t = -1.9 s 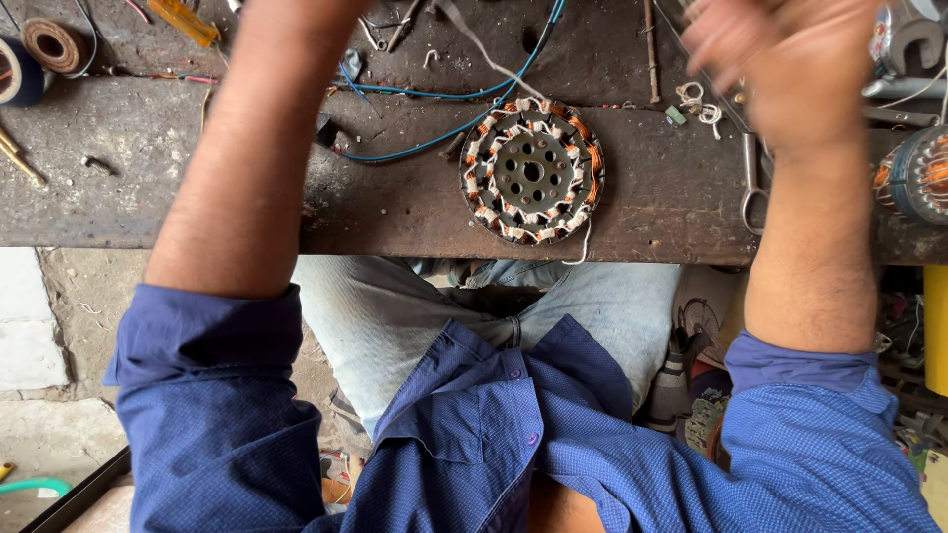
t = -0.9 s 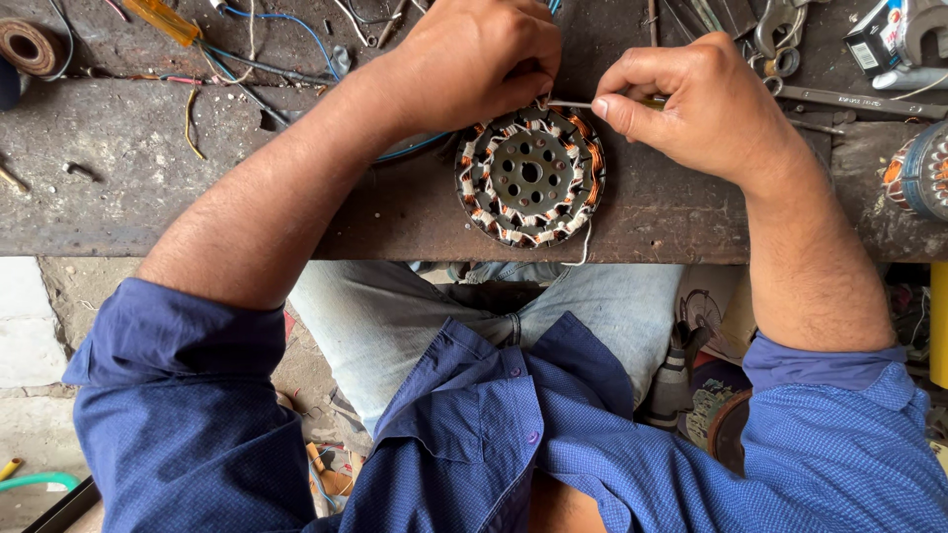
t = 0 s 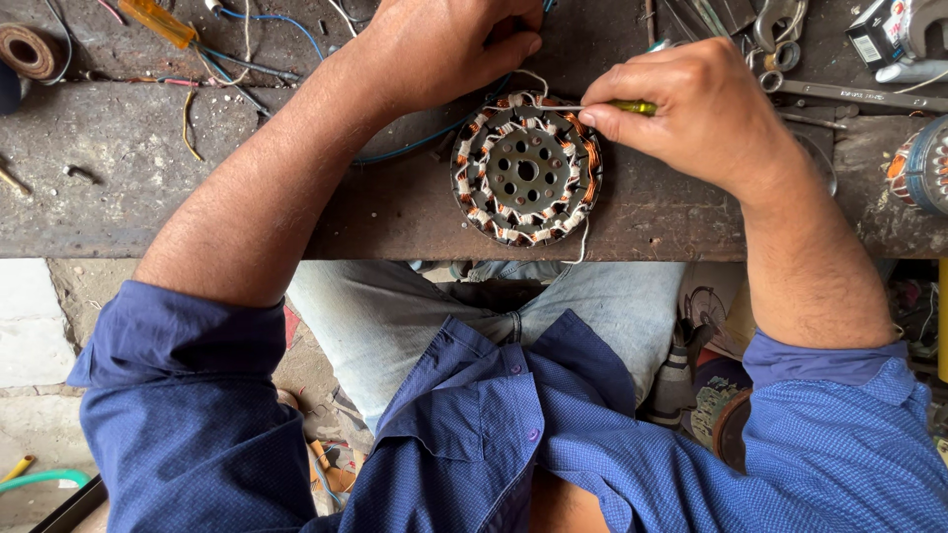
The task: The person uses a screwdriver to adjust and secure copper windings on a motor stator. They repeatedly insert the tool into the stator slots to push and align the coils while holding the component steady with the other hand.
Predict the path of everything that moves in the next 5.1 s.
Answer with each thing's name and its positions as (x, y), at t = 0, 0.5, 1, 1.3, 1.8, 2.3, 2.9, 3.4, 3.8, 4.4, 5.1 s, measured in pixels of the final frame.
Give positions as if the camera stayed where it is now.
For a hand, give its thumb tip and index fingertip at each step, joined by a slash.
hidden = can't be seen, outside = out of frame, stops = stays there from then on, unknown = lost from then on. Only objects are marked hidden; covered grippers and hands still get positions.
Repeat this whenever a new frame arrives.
yellow-handled screwdriver: (625, 107) (626, 107) (629, 105) (629, 104) (624, 105) (625, 105) (624, 105) (623, 108) (619, 109) (561, 112) (620, 111)
left hand: (531, 47)/(522, 31) (540, 65)/(526, 39) (534, 89)/(536, 82) (543, 77)/(531, 78) (529, 86)/(538, 73) (533, 98)/(529, 82) (525, 93)/(522, 82) (527, 98)/(519, 86) (522, 98)/(520, 86) stops
right hand: (584, 115)/(594, 108) (584, 114)/(593, 107) (588, 109)/(597, 100) (586, 110)/(597, 102) (576, 113)/(584, 105) (581, 109)/(588, 101) (578, 108)/(592, 101) (583, 110)/(592, 105) (578, 113)/(590, 106) (569, 126)/(593, 128) (578, 110)/(587, 105)

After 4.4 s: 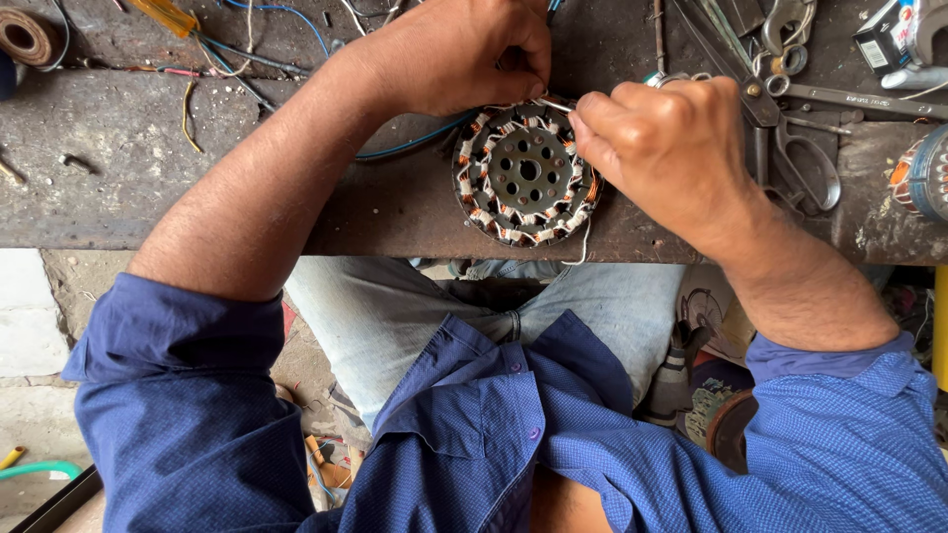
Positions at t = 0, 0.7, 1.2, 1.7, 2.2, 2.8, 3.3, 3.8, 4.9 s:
yellow-handled screwdriver: (570, 111) (631, 111) (642, 106) (636, 114) (635, 78) (637, 109) stops
right hand: (578, 125)/(602, 128) (588, 109)/(597, 104) (602, 103)/(609, 95) (599, 107)/(615, 103) (622, 82)/(613, 69) (617, 99)/(623, 90) (619, 101)/(624, 99) (613, 107)/(620, 97) (611, 112)/(624, 105)

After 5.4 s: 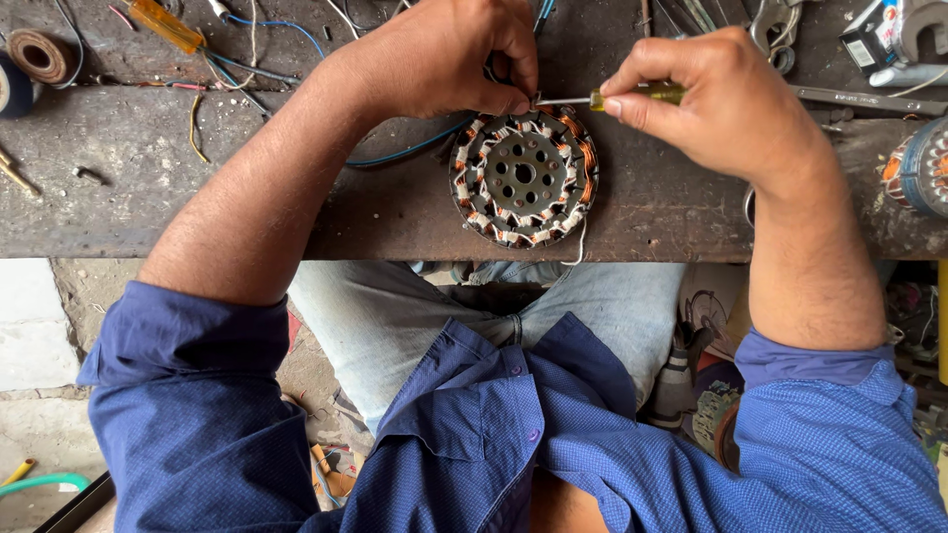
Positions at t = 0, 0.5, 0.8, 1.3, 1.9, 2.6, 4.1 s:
yellow-handled screwdriver: (616, 98) (613, 98) (617, 100) (615, 104) (604, 111) (610, 116) (614, 118)
left hand: (521, 112)/(526, 94) (522, 75)/(528, 68) (518, 80)/(522, 67) (507, 101)/(517, 91) (519, 104)/(522, 92) (510, 108)/(518, 97) (511, 114)/(521, 100)
right hand: (611, 105)/(613, 90) (602, 104)/(596, 90) (610, 104)/(607, 87) (601, 109)/(595, 93) (586, 118)/(581, 103) stops

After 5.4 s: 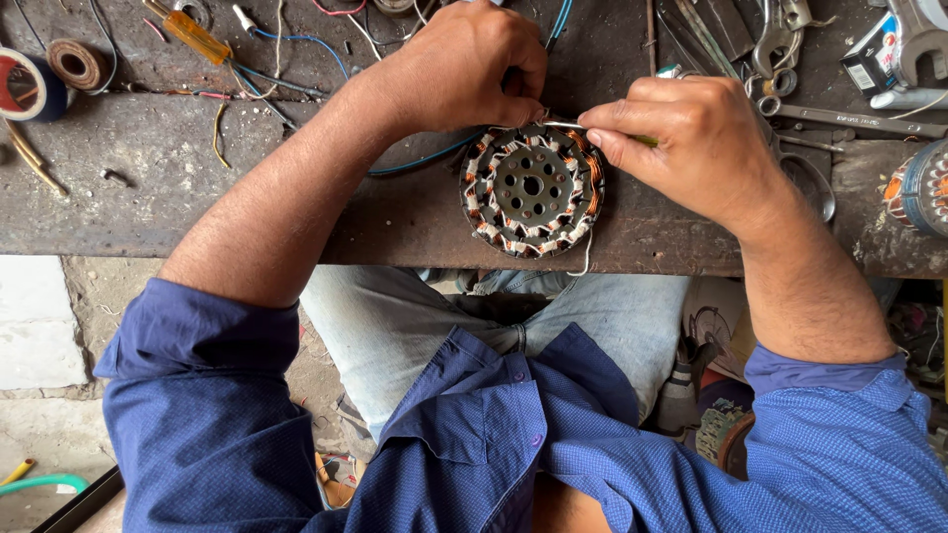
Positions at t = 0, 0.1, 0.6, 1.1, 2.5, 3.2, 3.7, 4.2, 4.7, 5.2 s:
yellow-handled screwdriver: (619, 135) (617, 135) (570, 126) (564, 130) (561, 126) (567, 122) (594, 118) (601, 120) (571, 143) (615, 121)
round motor stator with copper windings: (532, 185) (531, 187) (529, 187) (530, 185) (525, 189) (525, 188) (527, 189) (528, 195) (526, 205) (525, 207)
left hand: (527, 117)/(519, 97) (528, 115)/(522, 97) (528, 113)/(525, 98) (522, 111)/(529, 103) (530, 108)/(518, 99) (537, 96)/(530, 87) (523, 119)/(532, 95) (526, 141)/(529, 109) (533, 150)/(536, 127) (528, 133)/(536, 122)
right hand: (590, 141)/(590, 123) (588, 143)/(587, 125) (582, 145)/(582, 128) (573, 152)/(572, 131) (570, 145)/(561, 122) (571, 136)/(570, 115) (566, 128)/(579, 120) (560, 123)/(584, 134) (561, 122)/(587, 133) (572, 119)/(617, 126)

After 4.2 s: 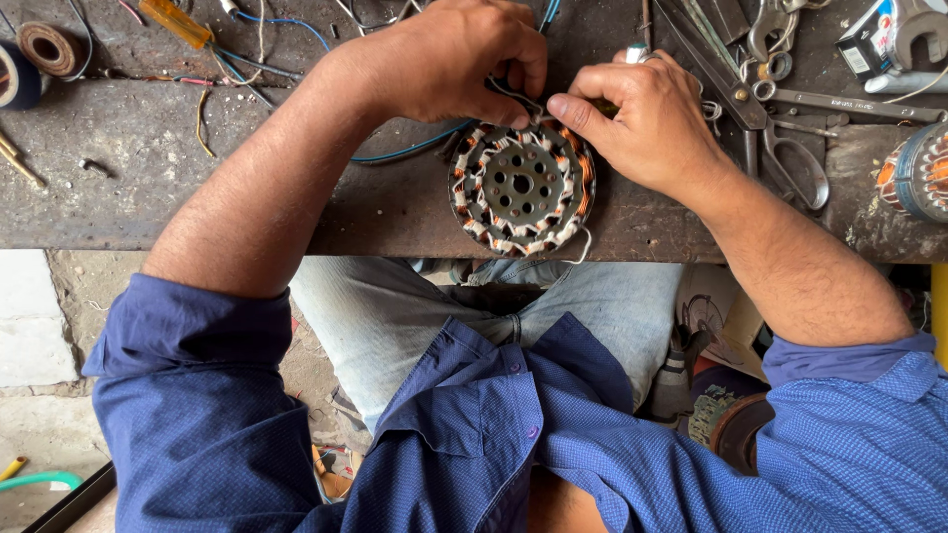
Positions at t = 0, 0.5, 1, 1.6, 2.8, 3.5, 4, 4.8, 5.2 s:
yellow-handled screwdriver: (595, 105) (565, 130) (610, 105) (599, 101) (639, 72) (630, 55) (632, 84) (611, 108) (616, 108)
left hand: (518, 127)/(521, 94) (525, 137)/(528, 113) (519, 120)/(528, 108) (541, 133)/(548, 128) (534, 121)/(529, 110) (537, 123)/(542, 108) (532, 123)/(544, 114) (528, 115)/(529, 108) (527, 114)/(529, 107)
right hand: (553, 109)/(578, 119) (555, 108)/(582, 118) (565, 104)/(612, 111) (595, 72)/(624, 88) (616, 59)/(648, 73) (622, 66)/(625, 46) (610, 103)/(615, 90) (585, 129)/(606, 111) (590, 125)/(608, 110)

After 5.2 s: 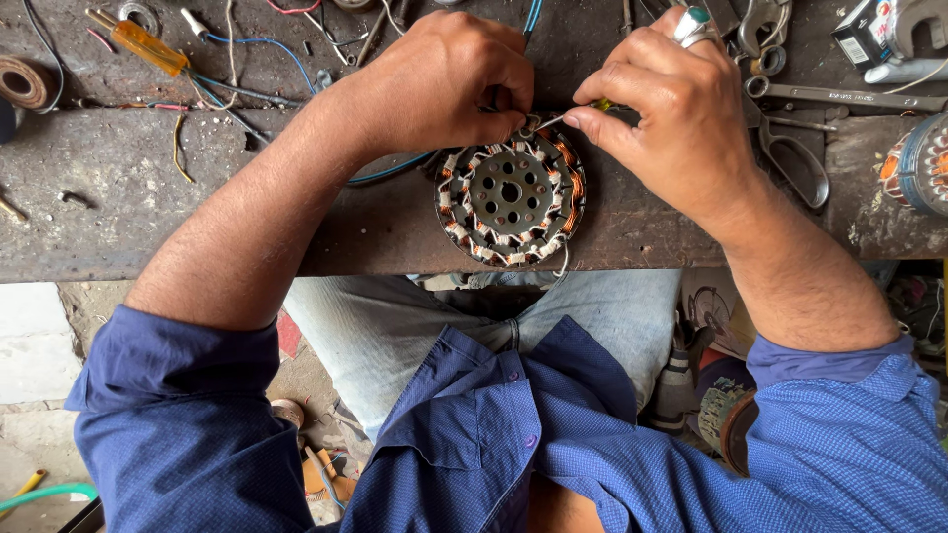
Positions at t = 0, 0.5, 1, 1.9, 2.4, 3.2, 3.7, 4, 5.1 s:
yellow-handled screwdriver: (598, 107) (594, 108) (547, 119) (578, 107) (570, 116) (572, 110) (575, 110) (572, 113) (573, 123)
right hand: (573, 125)/(590, 110) (572, 126)/(594, 112) (557, 124)/(571, 113) (566, 121)/(585, 110) (558, 126)/(572, 111) (560, 127)/(578, 110) (556, 122)/(576, 107) (554, 125)/(574, 111) (553, 128)/(569, 130)

